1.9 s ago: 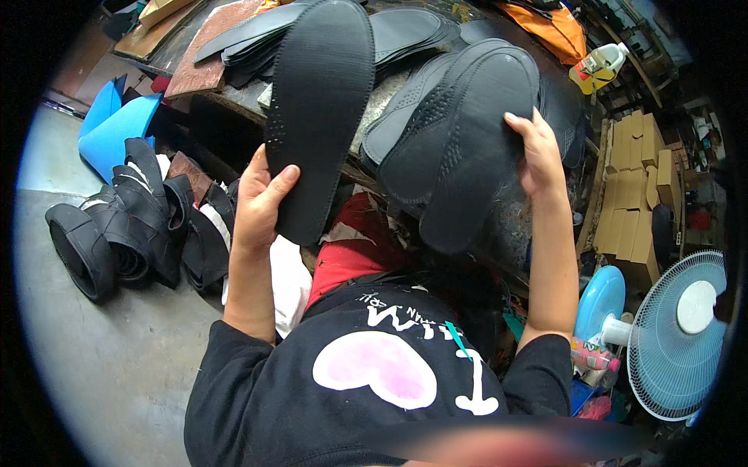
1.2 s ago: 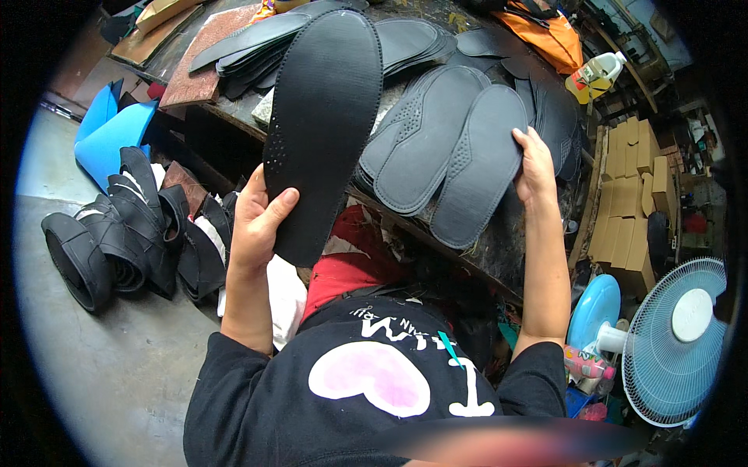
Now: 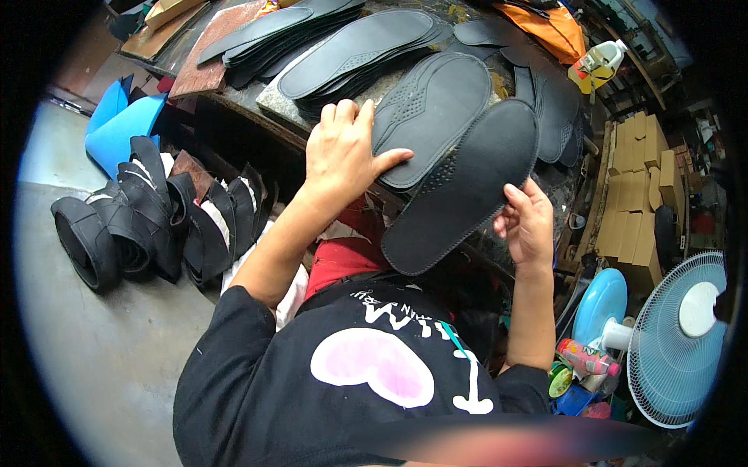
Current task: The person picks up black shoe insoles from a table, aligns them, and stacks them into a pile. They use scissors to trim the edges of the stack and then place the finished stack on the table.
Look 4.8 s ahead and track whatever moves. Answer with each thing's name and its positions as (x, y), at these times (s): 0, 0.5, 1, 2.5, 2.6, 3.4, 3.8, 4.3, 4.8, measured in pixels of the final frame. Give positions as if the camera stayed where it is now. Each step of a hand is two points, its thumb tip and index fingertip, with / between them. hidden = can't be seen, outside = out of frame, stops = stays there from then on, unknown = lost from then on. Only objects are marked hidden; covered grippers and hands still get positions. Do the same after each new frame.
thick stack of black insoles: (430, 117) (430, 117) (430, 117) (433, 111) (433, 112) (499, 70) (513, 64) (461, 132) (471, 128)
single black insole: (465, 187) (501, 166) (456, 122) hidden hidden hidden hidden hidden hidden
left hand: (404, 150)/(371, 109) (374, 136)/(352, 120) (379, 120)/(395, 116) (423, 95)/(394, 75) (425, 93)/(395, 75) (492, 99)/(472, 35) (513, 103)/(467, 24) (445, 150)/(464, 95) (436, 135)/(449, 88)
right hand: (506, 182)/(504, 183) (552, 174)/(551, 177) (506, 124)/(509, 132) (468, 108)/(491, 102) (461, 117)/(485, 107) (493, 101)/(533, 61) (489, 110)/(529, 72) (477, 158)/(475, 103) (550, 142)/(546, 108)

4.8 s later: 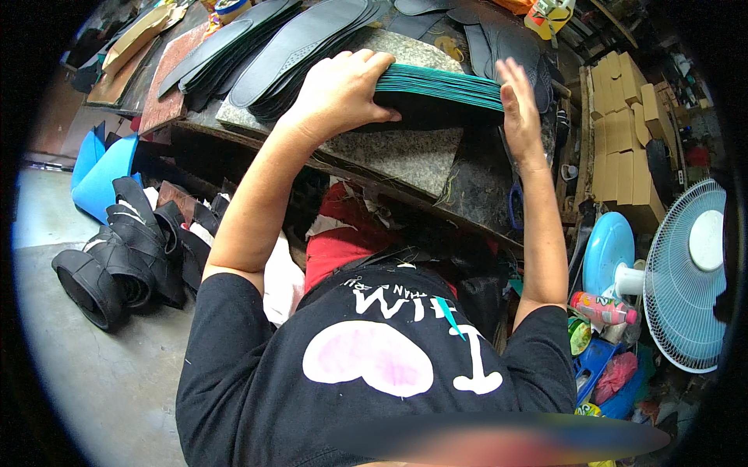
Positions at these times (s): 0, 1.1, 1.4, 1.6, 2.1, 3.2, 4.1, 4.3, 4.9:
blue-handled scissors: (515, 196) (515, 196) (515, 196) (515, 196) (519, 181) (597, 172) (515, 175) (515, 170) (530, 187)
thick stack of black insoles: (427, 93) (457, 24) (448, 23) (459, 32) (464, 43) (502, 95) (389, 75) (380, 88) (319, 104)
left hand: (392, 108)/(393, 60) (431, 89)/(399, 41) (429, 95)/(395, 44) (429, 102)/(402, 54) (404, 107)/(379, 59) (409, 119)/(404, 77) (408, 115)/(379, 64) (399, 133)/(396, 78) (238, 54)/(208, 28)
right hand: (508, 88)/(501, 56) (427, 94)/(436, 65) (423, 95)/(431, 67) (439, 114)/(447, 84) (518, 213)/(537, 200) (575, 201)/(607, 190) (518, 186)/(534, 176) (516, 177)/(523, 162) (447, 167)/(456, 142)

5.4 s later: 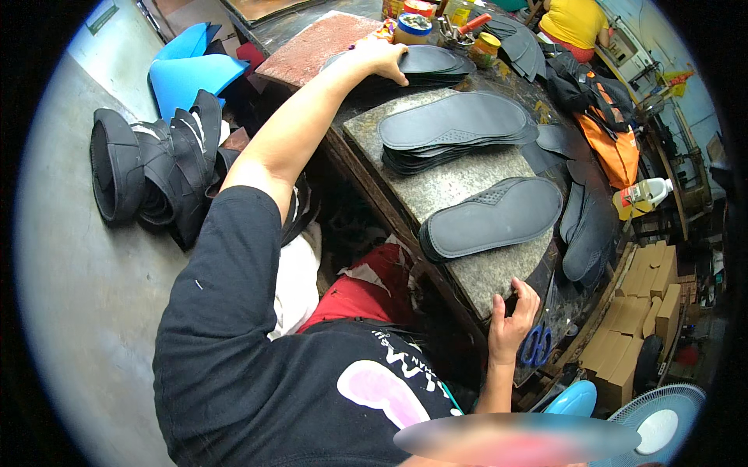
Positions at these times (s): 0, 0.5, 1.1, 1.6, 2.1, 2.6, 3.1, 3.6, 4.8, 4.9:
bunch of black insoles: (403, 61) (412, 50) (565, 278) (592, 270) (517, 256) (500, 273) (498, 280) (501, 281) (469, 235) (471, 239)
left hand: (408, 86)/(404, 47) (407, 66)/(400, 27) (521, 307)/(568, 229) (517, 310)/(543, 233) (487, 305)/(499, 284) (479, 289)/(488, 283) (475, 290)/(485, 282) (472, 294)/(483, 281) (437, 267)/(451, 246) (438, 271)/(453, 250)
right hand: (496, 295)/(516, 280) (497, 294)/(516, 279) (555, 314)/(564, 276) (534, 296)/(553, 278) (516, 292)/(526, 291) (509, 310)/(517, 299) (512, 325)/(523, 311) (517, 335)/(529, 320) (497, 286)/(502, 276) (488, 289)/(495, 278)

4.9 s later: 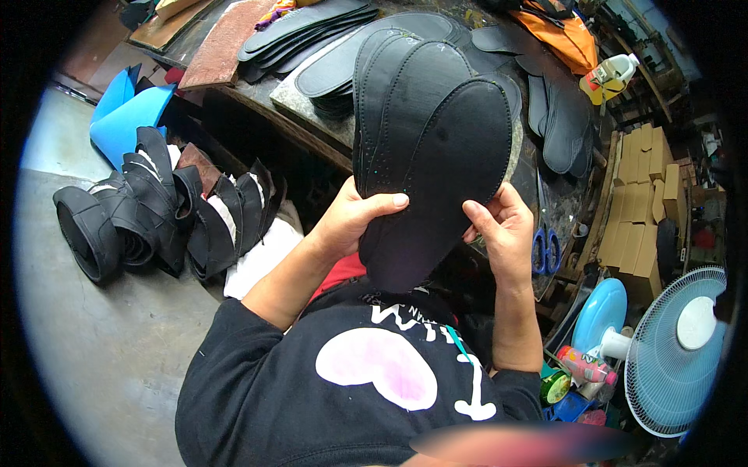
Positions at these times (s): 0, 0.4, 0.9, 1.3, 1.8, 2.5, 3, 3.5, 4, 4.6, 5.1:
bunch of black insoles: (429, 158) (436, 164) (423, 155) (314, 133) (471, 169) (493, 195) (507, 160) (540, 177) (468, 172) (486, 200) (504, 212)
left hand: (402, 200)/(413, 175) (395, 185)/(414, 168) (356, 166)/(370, 160) (301, 166)/(318, 143) (436, 221)/(445, 205) (456, 219)/(463, 212) (342, 144)/(354, 144) (395, 179)/(410, 171) (430, 200)/(441, 189) (441, 213)/(447, 183) (370, 55)/(361, 20)
right hand: (464, 203)/(469, 190) (481, 208)/(485, 198) (497, 169)/(498, 149) (501, 126)/(510, 141) (508, 210)/(517, 185) (514, 236)/(536, 206) (543, 163)/(560, 145) (564, 176)/(565, 154) (511, 209)/(528, 176) (520, 221)/(530, 189) (529, 214)/(538, 191)

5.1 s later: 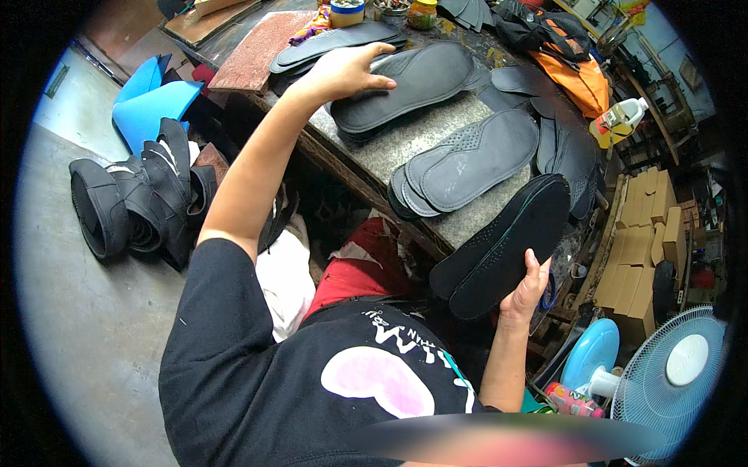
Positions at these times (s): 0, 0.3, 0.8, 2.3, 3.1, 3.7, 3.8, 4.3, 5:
bunch of black insoles: (505, 248) (501, 249) (596, 263) (495, 206) stops
bunch of black insoles: (331, 42) (331, 42) (331, 42) (331, 42) (339, 45) (355, 25) (354, 21) (566, 165) (512, 268)
left hand: (396, 86)/(390, 50) (398, 106)/(396, 58) (509, 293)/(544, 207) (464, 215)/(484, 167) (355, 61)/(348, 29) (326, 34)/(327, 28) (328, 34)/(325, 24) (498, 154)/(526, 125) (484, 290)/(497, 286)
right hand: (529, 251)/(539, 230) (526, 250)/(538, 232) (564, 279)/(596, 266) (517, 209)/(535, 197) (535, 216)/(546, 203) (536, 216)/(549, 204) (536, 216)/(548, 204) (563, 254)/(550, 202) (531, 268)/(535, 236)

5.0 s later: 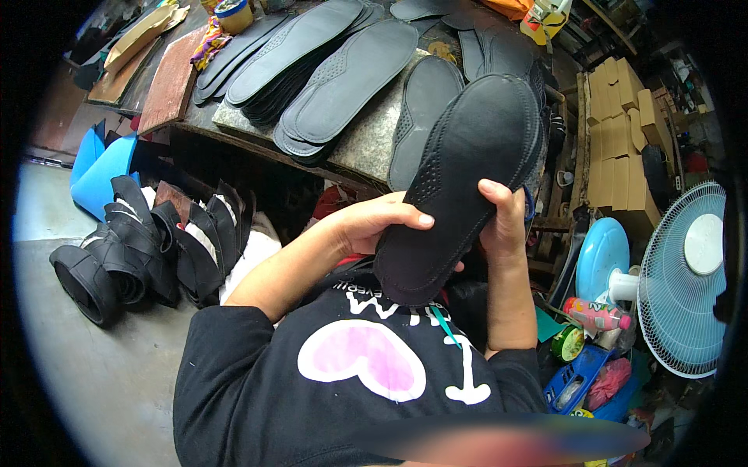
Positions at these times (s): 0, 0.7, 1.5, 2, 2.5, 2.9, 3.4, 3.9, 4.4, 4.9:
bunch of black insoles: (462, 187) (441, 178) (446, 183) (455, 183) (454, 189) (456, 191) (453, 188) (458, 184) (440, 170) (372, 158)
left hand: (431, 219)/(456, 212) (422, 209)/(433, 182) (430, 201)/(438, 180) (432, 217)/(441, 193) (432, 210)/(438, 187) (427, 204)/(434, 186) (434, 203)/(437, 184) (433, 207)/(437, 185) (418, 201)/(424, 177) (368, 211)/(369, 180)
right hand: (483, 181)/(480, 146) (486, 190)/(502, 171) (484, 211)/(490, 185) (491, 217)/(495, 194) (495, 220)/(500, 198) (505, 224)/(511, 201) (491, 228)/(497, 205) (500, 222)/(513, 197) (497, 211)/(502, 185) (457, 188)/(453, 172)

